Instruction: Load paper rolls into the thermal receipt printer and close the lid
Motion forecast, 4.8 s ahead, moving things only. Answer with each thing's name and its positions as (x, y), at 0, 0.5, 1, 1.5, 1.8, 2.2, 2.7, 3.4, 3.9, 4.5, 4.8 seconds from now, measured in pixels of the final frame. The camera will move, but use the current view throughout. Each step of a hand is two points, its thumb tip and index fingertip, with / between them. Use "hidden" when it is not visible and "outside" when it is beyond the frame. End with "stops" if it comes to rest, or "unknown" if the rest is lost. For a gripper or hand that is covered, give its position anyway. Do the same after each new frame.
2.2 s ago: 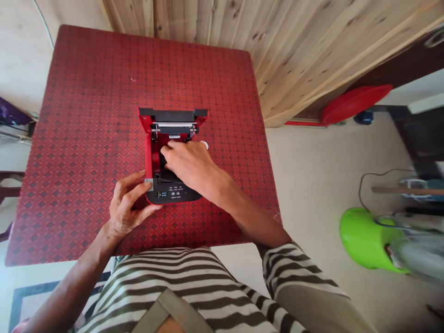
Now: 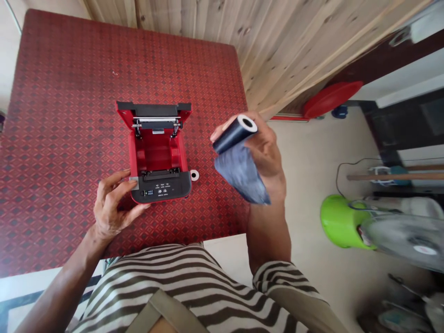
black paper roll with white ends: (234, 134) (156, 156) (155, 159) (157, 158) (158, 159) hidden hidden hidden hidden (159, 156) (159, 156)
left hand: (151, 201)/(135, 181) (151, 203)/(135, 182) (150, 202)/(135, 182) (136, 195)/(117, 156) (137, 136)/(137, 97) (156, 208)/(158, 164) (161, 210)/(159, 167) (149, 201)/(140, 185) (150, 200)/(136, 183) stops
right hand: (231, 150)/(223, 133) (163, 156)/(156, 161) (162, 152)/(156, 158) (161, 176)/(156, 178) (162, 185)/(164, 186) (173, 187)/(165, 189) (197, 161)/(190, 160) (197, 150)/(192, 155) (196, 150)/(193, 155) (197, 150)/(193, 154) (175, 154)/(169, 155)

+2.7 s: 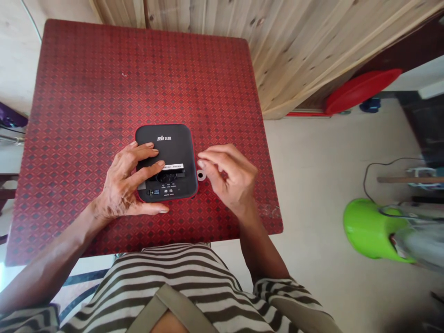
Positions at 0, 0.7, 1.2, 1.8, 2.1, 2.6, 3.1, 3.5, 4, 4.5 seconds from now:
black and red thermal receipt printer with hinged lid: (166, 163) (166, 162) (166, 163) (164, 153) (164, 156) (166, 156) (164, 156) stops
black paper roll with white ends: hidden hidden hidden (165, 157) (165, 157) (159, 158) (218, 126) (198, 142) stops
left hand: (167, 210)/(165, 167) (155, 201)/(146, 184) (156, 200)/(143, 183) stops
right hand: (202, 162)/(196, 160) (204, 150)/(200, 155) (203, 150)/(200, 155) (204, 150)/(200, 153) (181, 155)/(175, 155) (161, 149)/(156, 154) (211, 132)/(213, 121) (193, 150)/(194, 141) (202, 182)/(198, 170) (204, 181)/(192, 165)

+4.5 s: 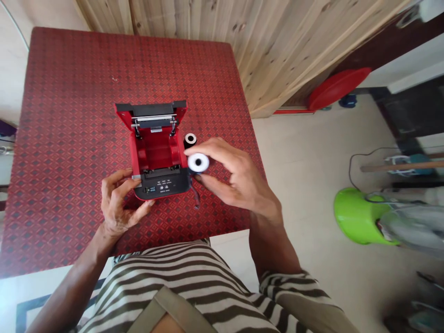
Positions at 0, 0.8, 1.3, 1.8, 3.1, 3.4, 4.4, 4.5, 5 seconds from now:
black and red thermal receipt printer with hinged lid: (157, 153) (161, 153) (160, 153) (158, 153) (162, 163) (163, 163) (164, 165) (163, 165) (161, 156)
black paper roll with white ends: (198, 165) (154, 156) (158, 157) (157, 156) hidden hidden hidden hidden (158, 155)
right hand: (198, 175)/(185, 160) (157, 150)/(154, 155) (158, 175)/(156, 175) (161, 166)/(159, 172) (213, 158)/(205, 158) (206, 158)/(202, 161) (206, 159)/(202, 160) (206, 159)/(202, 160) (187, 156)/(180, 156)

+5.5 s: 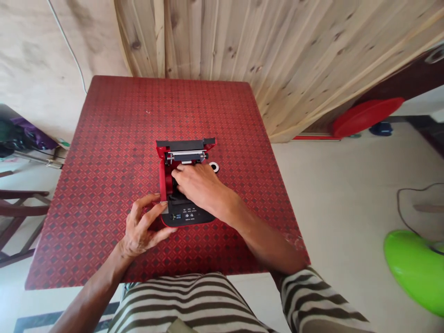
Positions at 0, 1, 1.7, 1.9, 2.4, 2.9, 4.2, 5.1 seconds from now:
black paper roll with white ends: (179, 181) (222, 201) (218, 196) stops
black paper roll with white ends: (213, 168) (213, 168) (213, 168) (213, 168) (257, 163) (181, 184) (185, 186) hidden
left hand: (174, 224)/(165, 203) (175, 223)/(162, 194) (177, 224)/(163, 193) (177, 224)/(163, 194) (178, 225)/(164, 193) (177, 227)/(163, 193) (176, 169)/(169, 124) (188, 233)/(189, 194)
right hand: (180, 179)/(177, 181) (221, 207)/(217, 200) (218, 203)/(217, 189) (227, 179)/(224, 168) (244, 170)/(238, 157) (187, 181)/(182, 185) (192, 204)/(187, 207) (205, 209)/(197, 201)

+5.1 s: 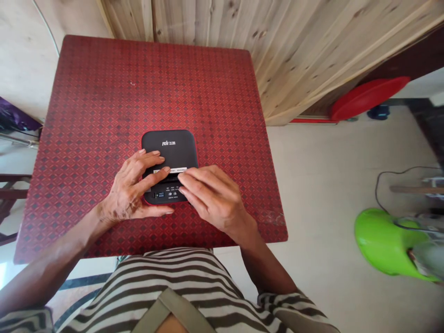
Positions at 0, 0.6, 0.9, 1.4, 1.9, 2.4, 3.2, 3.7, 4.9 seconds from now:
black and red thermal receipt printer with hinged lid: (170, 166) (171, 167) (171, 167) (172, 167) (171, 162) (170, 160) (169, 159) (166, 158) (171, 161)
black paper roll with white ends: (203, 175) (203, 175) (203, 175) (203, 175) (203, 175) (203, 175) (203, 175) (203, 175) (167, 162)
black paper roll with white ends: hidden hidden hidden hidden (169, 163) (165, 163) (220, 136) (206, 145) (206, 146)
left hand: (171, 211)/(171, 172) (161, 202)/(149, 185) stops
right hand: (188, 187)/(179, 179) (210, 152)/(205, 155) (211, 152)/(207, 155) (211, 152)/(207, 155) (209, 152)/(204, 152) (164, 155)/(162, 161) (213, 141)/(220, 135) (206, 156)/(209, 141) (167, 158)/(163, 161)

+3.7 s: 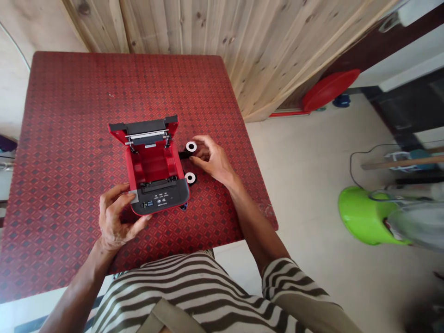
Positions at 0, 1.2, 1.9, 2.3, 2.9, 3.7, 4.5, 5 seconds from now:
black and red thermal receipt printer with hinged lid: (152, 166) (157, 168) (158, 169) (157, 169) (154, 169) (157, 174) (158, 176) (161, 176)
black paper roll with white ends: (189, 179) (154, 171) (153, 171) (153, 171) (152, 172) hidden hidden hidden
left hand: (151, 211)/(134, 193) (151, 212)/(134, 195) (150, 212)/(133, 195) (151, 211)/(134, 194) (126, 165)/(101, 111) (160, 218)/(153, 179) (164, 218)/(123, 181) (163, 214)/(126, 182)
right hand: (192, 159)/(193, 144) (152, 166)/(149, 170) (151, 182)/(152, 184) (151, 190)/(148, 189) (155, 185)/(151, 186) (161, 198)/(156, 194) (176, 214)/(182, 189) (180, 213)/(184, 190)

